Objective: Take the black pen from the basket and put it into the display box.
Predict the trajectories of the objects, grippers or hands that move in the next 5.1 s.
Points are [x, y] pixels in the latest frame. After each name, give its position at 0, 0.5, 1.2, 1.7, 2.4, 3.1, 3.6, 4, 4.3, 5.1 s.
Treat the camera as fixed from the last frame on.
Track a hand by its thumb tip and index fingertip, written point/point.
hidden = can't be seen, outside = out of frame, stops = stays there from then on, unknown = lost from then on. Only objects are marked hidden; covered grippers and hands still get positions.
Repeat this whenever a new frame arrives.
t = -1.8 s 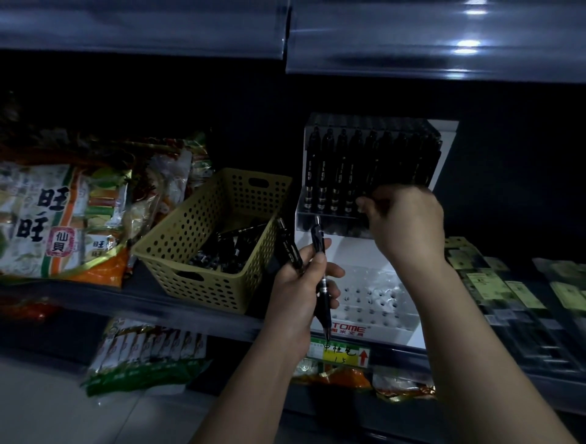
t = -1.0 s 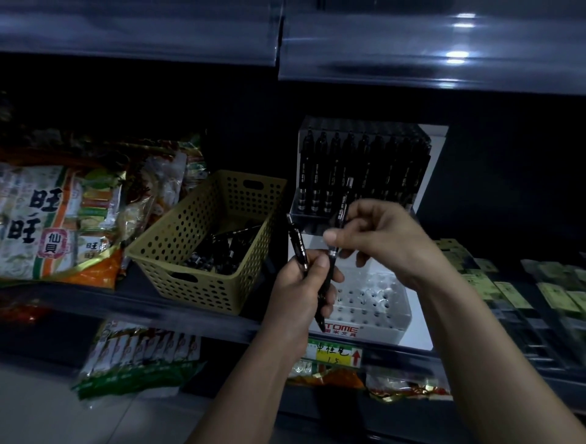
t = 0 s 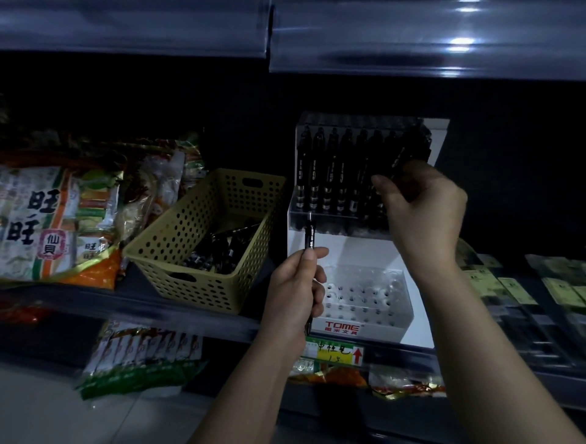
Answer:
yellow-green perforated plastic basket: [209, 240] [209, 240] [209, 240] [209, 240] [209, 240] [207, 235] [207, 234] [206, 232] [201, 227] [197, 224]
black retractable pen: [392, 171] [378, 181] [378, 183] hidden hidden hidden hidden hidden hidden hidden
black retractable pen: [309, 271] [308, 270] [311, 269] [323, 255] [419, 164] [404, 166] [396, 172] [389, 175] hidden hidden
left hand: [313, 252]/[330, 250] [312, 250]/[319, 255] [316, 250]/[322, 252] [325, 249]/[333, 242] [289, 240]/[291, 232] [243, 255]/[245, 252] [242, 257]/[245, 251] [242, 255]/[243, 258] [235, 262]/[241, 276] [224, 267]/[209, 251]
right hand: [377, 173]/[387, 179] [364, 186]/[379, 186] [367, 193]/[374, 191] [312, 237]/[323, 236] [415, 148]/[422, 150] [395, 161]/[403, 160] [384, 174]/[399, 171] [376, 178]/[403, 175] [270, 226]/[278, 236] [240, 241]/[244, 248]

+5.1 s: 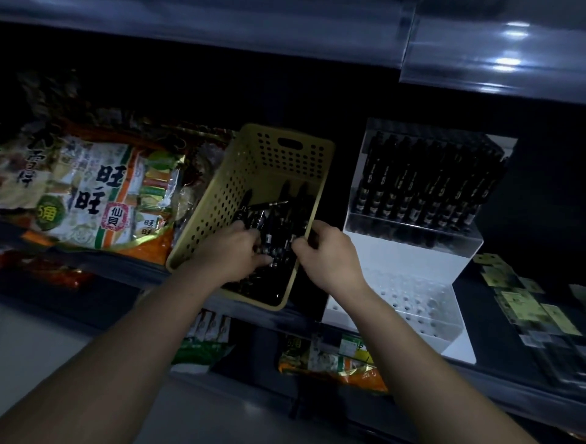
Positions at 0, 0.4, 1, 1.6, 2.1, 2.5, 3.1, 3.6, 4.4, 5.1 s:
yellow-green perforated plastic basket: [258, 214] [256, 215] [257, 214] [268, 232] [257, 241] [255, 231] stops
bunch of black pens: [261, 229] [258, 224] [257, 223] [255, 186] [277, 204] [310, 220] [368, 269] [405, 317] [396, 326] [368, 311]
left hand: [274, 257]/[258, 241] [291, 243]/[255, 232] [272, 233]/[273, 234] [266, 165]/[269, 166] [295, 175]/[299, 164] [328, 188]/[331, 172] [397, 255]/[399, 228] [438, 321]/[444, 317] [425, 313]/[433, 312] [389, 277]/[395, 280]
right hand: [298, 235]/[299, 242] [296, 232]/[297, 237] [297, 233]/[297, 236] [303, 226]/[305, 237] [297, 243]/[295, 239] [373, 221]/[332, 258] [424, 245]/[377, 248] [405, 280]/[403, 267] [424, 281]/[425, 279] [453, 251]/[455, 256]

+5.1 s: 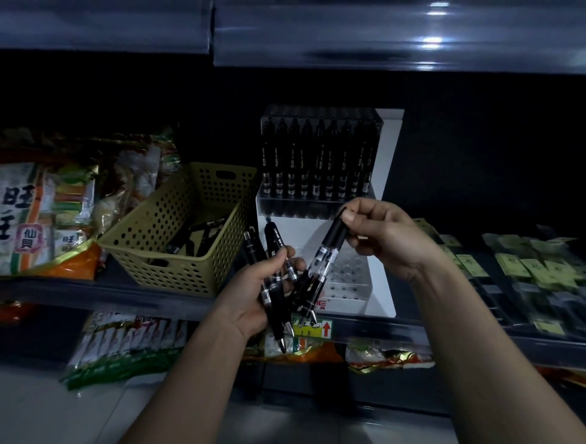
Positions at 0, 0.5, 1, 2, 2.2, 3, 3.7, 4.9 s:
bunch of black pens: [276, 286] [258, 273] [245, 258] [266, 283] [266, 282] [270, 284] [277, 284] [274, 278]
black retractable pen: hidden hidden hidden [298, 234] [294, 232] [380, 167] [361, 173] [358, 177]
left hand: [292, 251]/[298, 253] [281, 252]/[285, 244] [242, 224]/[267, 234] [299, 255]/[296, 256] [298, 252]/[297, 252] [293, 244]/[293, 257] [306, 253]/[301, 255] [302, 250]/[302, 251]
right hand: [340, 218]/[344, 222] [337, 197]/[340, 201] [286, 261]/[292, 269] [289, 228]/[296, 214] [295, 225]/[293, 218] [362, 175]/[370, 175] [353, 178]/[363, 172] [351, 184]/[358, 185]

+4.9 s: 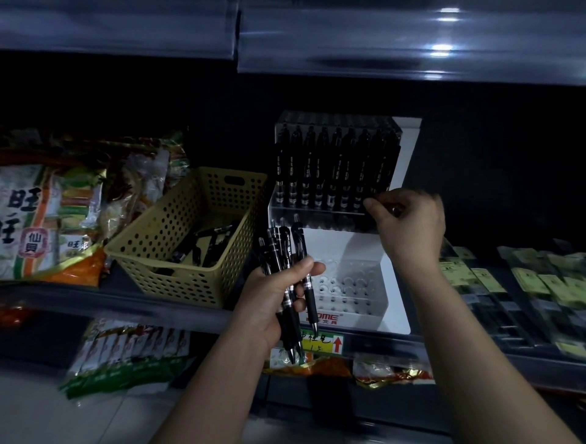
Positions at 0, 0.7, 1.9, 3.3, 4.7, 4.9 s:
bunch of black pens: [287, 291] [289, 289] [295, 291] [287, 289] [281, 286] [268, 286]
black retractable pen: [306, 275] [323, 235] [413, 165] [398, 177] [391, 177] [391, 177]
black retractable pen: hidden hidden hidden hidden [293, 253] [294, 241]
left hand: [316, 263]/[315, 263] [326, 261]/[321, 256] [316, 264]/[319, 256] [311, 261]/[299, 260] [308, 253]/[305, 250] [296, 250]/[301, 251]
right hand: [367, 195]/[374, 196] [316, 216]/[324, 224] [402, 172]/[406, 166] [384, 195]/[390, 192] [283, 221]/[300, 235] [296, 206]/[297, 216]

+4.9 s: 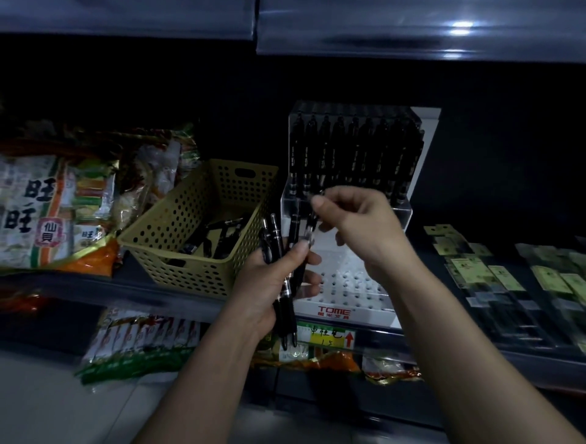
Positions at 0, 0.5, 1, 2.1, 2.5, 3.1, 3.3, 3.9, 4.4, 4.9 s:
bunch of black pens: [281, 279] [262, 294] [252, 297] [247, 298] [248, 298] [252, 295] [251, 295] [253, 300] stops
black retractable pen: [309, 233] [303, 215] [293, 220] [292, 231] [292, 235] stops
black retractable pen: hidden hidden hidden [256, 267] [260, 267] [271, 257] [271, 247] [300, 211] [299, 234] [299, 235]
left hand: [310, 243]/[314, 244] [284, 250]/[288, 256] [273, 266]/[277, 264] [262, 262]/[271, 259] [265, 261]/[272, 259] [271, 254]/[279, 259] [268, 248]/[280, 258] [267, 252]/[273, 263] [265, 262]/[268, 267] [268, 259]/[270, 262]
right hand: [311, 198]/[312, 208] [296, 212]/[303, 201] [288, 214]/[295, 205] [287, 232]/[297, 229] [286, 236]/[296, 237] [269, 228]/[287, 228] [271, 236]/[277, 230] [299, 206]/[308, 204] [299, 228]/[308, 224] [303, 232]/[310, 235]

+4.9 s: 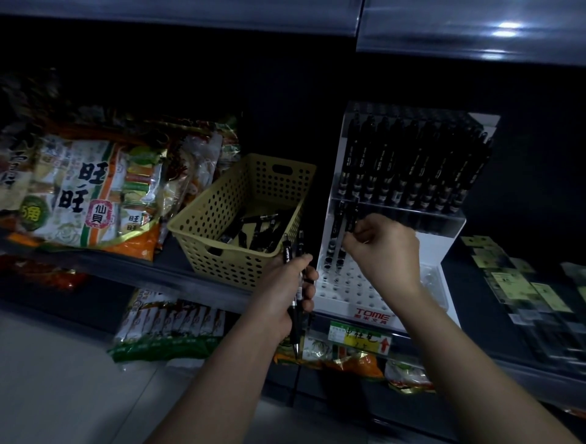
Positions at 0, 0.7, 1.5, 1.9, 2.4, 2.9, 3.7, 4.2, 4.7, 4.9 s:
bunch of black pens: [295, 296] [310, 289] hidden hidden hidden hidden hidden hidden hidden hidden
black retractable pen: hidden [321, 276] [360, 221] [376, 210] [358, 237] stops
black retractable pen: hidden hidden [310, 296] [308, 296] [312, 287] [320, 281] [396, 210] [387, 222] [370, 240] [369, 240]
left hand: [311, 256]/[312, 260] [333, 253]/[341, 247] [331, 247]/[339, 260] [318, 240]/[325, 261] [317, 249]/[327, 259] [327, 257]/[333, 242] [312, 252]/[315, 245] [268, 259]/[279, 247] stops
right hand: [348, 233]/[354, 236] [317, 233]/[331, 249] [357, 211]/[367, 209] [371, 203]/[383, 201] [356, 229]/[368, 226] [345, 234]/[377, 232] [401, 183]/[414, 192] [382, 204]/[396, 212] [363, 228]/[376, 227] [362, 228]/[379, 233]

